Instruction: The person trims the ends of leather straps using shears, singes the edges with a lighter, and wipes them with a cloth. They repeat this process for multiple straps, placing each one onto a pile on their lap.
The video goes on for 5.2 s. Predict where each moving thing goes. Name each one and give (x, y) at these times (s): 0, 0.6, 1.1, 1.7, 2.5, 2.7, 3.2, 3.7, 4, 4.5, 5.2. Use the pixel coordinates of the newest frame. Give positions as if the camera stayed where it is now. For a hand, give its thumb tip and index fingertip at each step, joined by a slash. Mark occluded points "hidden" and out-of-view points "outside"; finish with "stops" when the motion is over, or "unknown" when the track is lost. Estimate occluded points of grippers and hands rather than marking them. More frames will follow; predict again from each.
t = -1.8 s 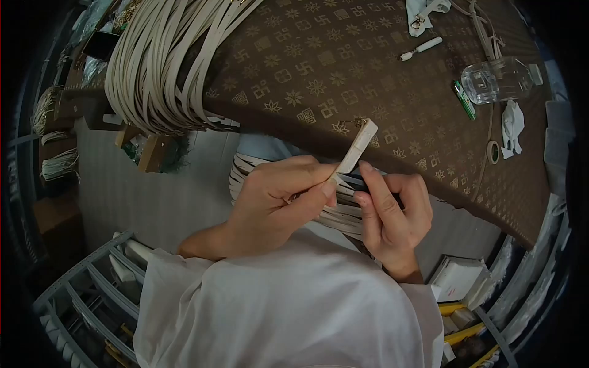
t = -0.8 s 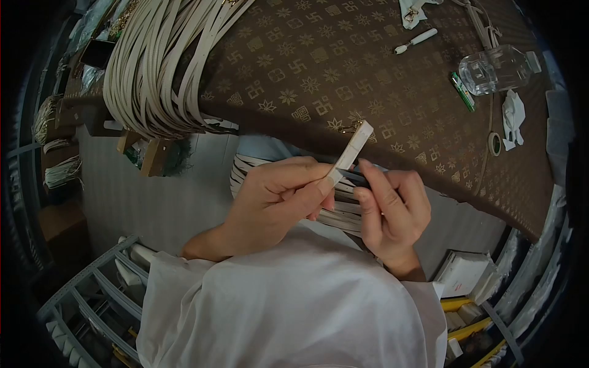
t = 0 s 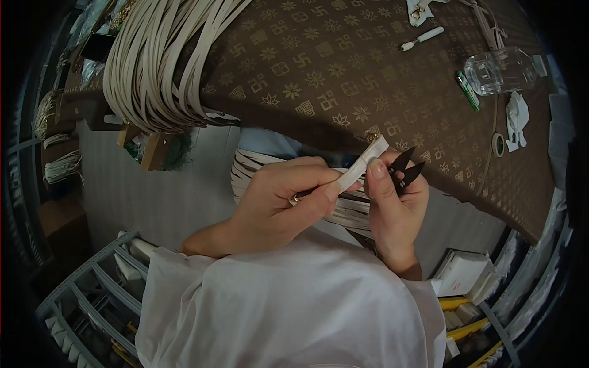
beige leather strap with gold clasps: (355, 171) (354, 172) (355, 172) (353, 173) (357, 169) (360, 169) (362, 164) (362, 164) (366, 180) (365, 180) (361, 184)
black thread snips: (400, 175) (399, 176) (404, 176) (401, 183) (366, 195) (374, 192) (376, 187) (377, 183) (410, 176) (417, 176) (414, 179)
left hand: (333, 193)/(352, 185) (331, 197)/(352, 186) (333, 192)/(351, 180) (329, 195)/(348, 184) (326, 198)/(345, 191) (327, 196)/(346, 187) (330, 195)/(351, 172) (332, 196)/(353, 169) (338, 186)/(359, 205) (347, 194)/(360, 197) (345, 207)/(357, 203)
right hand: (379, 165)/(368, 170) (376, 168)/(369, 172) (399, 186)/(392, 156) (405, 194)/(396, 159) (355, 205)/(377, 176) (360, 203)/(380, 175) unknown

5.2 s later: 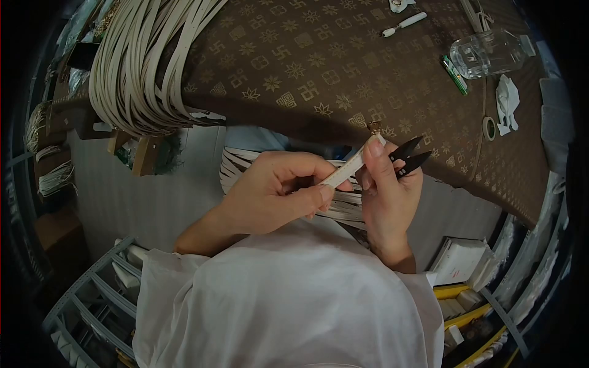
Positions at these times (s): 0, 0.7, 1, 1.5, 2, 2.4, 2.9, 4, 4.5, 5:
beige leather strap with gold clasps: (344, 172) (343, 217) hidden hidden hidden hidden hidden hidden hidden hidden
beige leather strap with gold clasps: hidden hidden hidden (194, 23) (257, 42) (326, 49) (335, 33) (359, 71) (378, 81) (352, 91)
black thread snips: (400, 163) (484, 253) (476, 223) (414, 159) (367, 36) (387, 3) (315, 90) (351, 146) (351, 144) (360, 150)
left hand: (330, 197)/(343, 191) (235, 209)/(240, 202) (235, 187)/(238, 181) (184, 75)/(175, 77) (272, 121)/(277, 137) (268, 144)/(277, 152) (272, 139)/(286, 158) (289, 182)/(302, 188) (293, 157)/(294, 133) (292, 167)/(315, 160)
right hand: (377, 144)/(366, 168) (482, 245)/(473, 247) (473, 213)/(464, 217) (390, 145)/(392, 160) (331, 37)/(324, 51) (353, 2)/(353, 15) (288, 88)/(281, 97) (322, 145)/(324, 159) (319, 141)/(322, 148) (350, 159)/(360, 125)

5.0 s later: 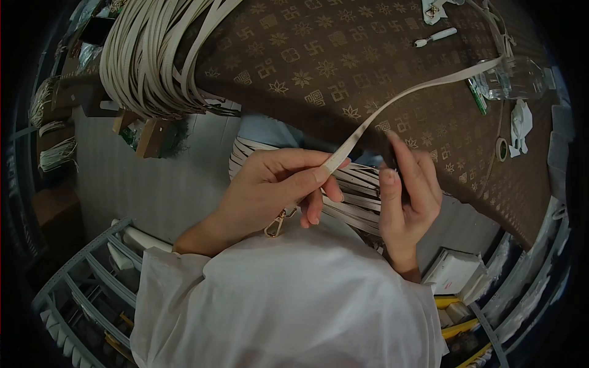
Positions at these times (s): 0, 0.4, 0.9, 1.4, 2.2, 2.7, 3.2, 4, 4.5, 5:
beige leather strap with gold clasps: (391, 100) (393, 97) (395, 100) (397, 103) (400, 100) (401, 96) (400, 98) (402, 98) (403, 6) (431, 60)
black thread snips: (390, 160) (367, 178) (363, 182) (366, 186) (368, 185) (374, 181) (364, 181) (366, 180) (463, 119) (463, 119)
green lighter: (478, 96) (478, 96) (478, 96) (478, 96) (478, 96) (478, 96) (478, 96) (478, 96) (479, 92) (463, 120)
left hand: (322, 170)/(344, 165) (328, 175)/(348, 169) (330, 181)/(347, 171) (332, 181)/(350, 174) (332, 182)/(349, 170) (331, 179)/(350, 170) (331, 180)/(350, 168) (332, 179)/(350, 169) (286, 94)/(310, 77) (330, 137)/(354, 132)
right hand: (379, 168)/(393, 136) (359, 189)/(369, 160) (357, 193)/(367, 163) (357, 196)/(371, 166) (360, 193)/(372, 167) (364, 193)/(379, 163) (357, 193)/(369, 164) (361, 190)/(373, 164) (473, 108)/(480, 101) (465, 125)/(458, 115)

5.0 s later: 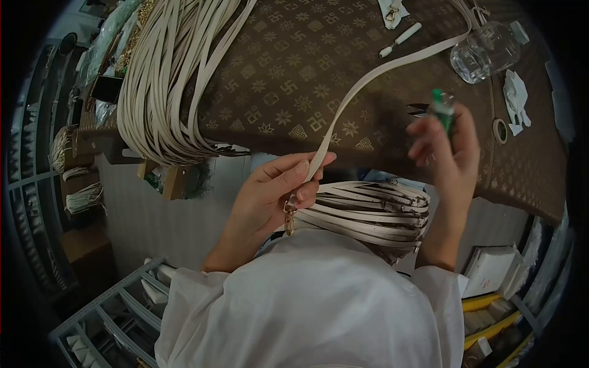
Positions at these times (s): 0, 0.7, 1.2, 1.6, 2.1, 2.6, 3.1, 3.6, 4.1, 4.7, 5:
beige leather strap with gold clasps: (379, 70) (380, 85) (383, 86) (383, 82) (350, 116) (364, 78) (244, 131) (323, 166) (338, 164) (336, 174) (336, 158)
green lighter: (442, 115) (354, 174) (350, 179) (367, 156) (385, 105) (421, 15) (336, 195) (383, 119) (407, 143) (372, 166) (373, 165)
left hand: (301, 166)/(326, 156) (308, 172)/(323, 162) (309, 170)/(322, 160) (305, 168)/(319, 162) (289, 191)/(298, 196) (245, 232)/(245, 233) (252, 83)/(273, 66) (307, 194)/(317, 170) (312, 191)/(327, 184) (325, 198)/(330, 178) (325, 183)/(328, 186)
right hand: (433, 120)/(426, 112) (349, 167)/(341, 185) (345, 151)/(337, 181) (351, 148)/(339, 169) (354, 93)/(351, 101) (386, 9)/(379, 21) (311, 189)/(306, 179) (352, 112)/(339, 114) (372, 128)/(366, 125) (360, 150)/(355, 149) (355, 160)/(356, 156)

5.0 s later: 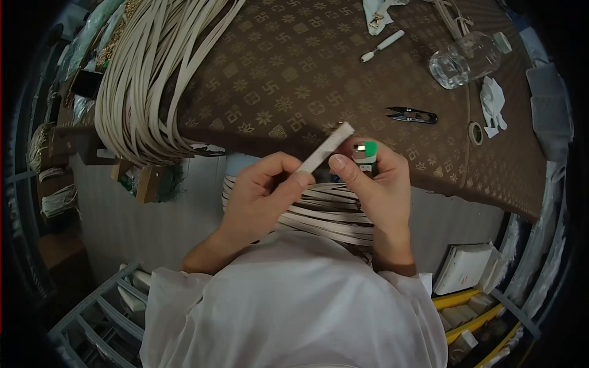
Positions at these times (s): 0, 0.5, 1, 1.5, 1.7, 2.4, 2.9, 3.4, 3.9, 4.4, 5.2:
beige leather strap with gold clasps: (318, 156) (294, 144) (294, 146) (300, 148) (302, 152) (303, 150) (303, 152) (304, 153) (305, 153) (308, 152) (314, 153)
black thread snips: (413, 116) (413, 116) (419, 121) (336, 173) (331, 179) (327, 178) (331, 179) (328, 182) (329, 185) (331, 181) (337, 180)
green lighter: (365, 159) (446, 124) (451, 131) stops
left hand: (308, 182)/(311, 184) (287, 170)/(310, 167) (283, 172)/(299, 169) (282, 167)/(309, 169) (284, 173)/(307, 175) (285, 175)/(306, 180) (285, 176)/(310, 169) (286, 179)/(312, 171) (287, 179)/(313, 175) (287, 180)/(311, 178) (293, 184)/(315, 175)
right hand: (338, 158)/(339, 155) (447, 116)/(454, 101) (410, 123)/(410, 119) (329, 187)/(336, 152) (321, 191)/(328, 160) (323, 190)/(326, 163) (327, 192)/(333, 163) (322, 195)/(327, 168) (324, 196)/(328, 170) (325, 194)/(330, 167) (332, 197)/(340, 166)

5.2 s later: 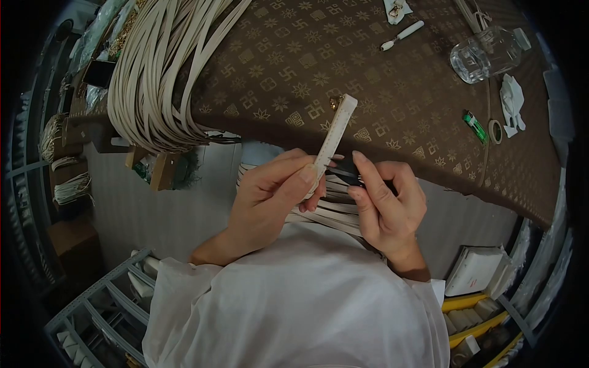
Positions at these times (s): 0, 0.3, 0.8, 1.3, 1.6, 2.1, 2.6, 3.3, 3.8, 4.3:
beige leather strap with gold clasps: (331, 141) (333, 141) (318, 125) (319, 126) (312, 123) (311, 121) (310, 120) (318, 125) (324, 126) (325, 132)
black thread snips: (354, 171) (354, 175) (412, 83) (412, 83) (412, 83) (412, 83) (412, 83) (405, 71) (403, 75) (352, 157)
green lighter: (474, 127) (474, 127) (477, 125) (369, 145) (343, 140) (336, 135) (408, 124) (460, 118) stops
left hand: (308, 172)/(332, 164) (309, 171)/(335, 162) (302, 149)/(327, 135) (305, 153)/(318, 134) (302, 148)/(307, 134) unknown
right hand: (349, 189)/(359, 155) (352, 184)/(362, 154) (476, 125)/(480, 115) (372, 149)/(360, 150) (351, 114)/(341, 158) (352, 110)/(337, 147) (381, 116)/(376, 131) (405, 79)/(417, 69) (408, 84)/(417, 82) (354, 168)/(362, 132)

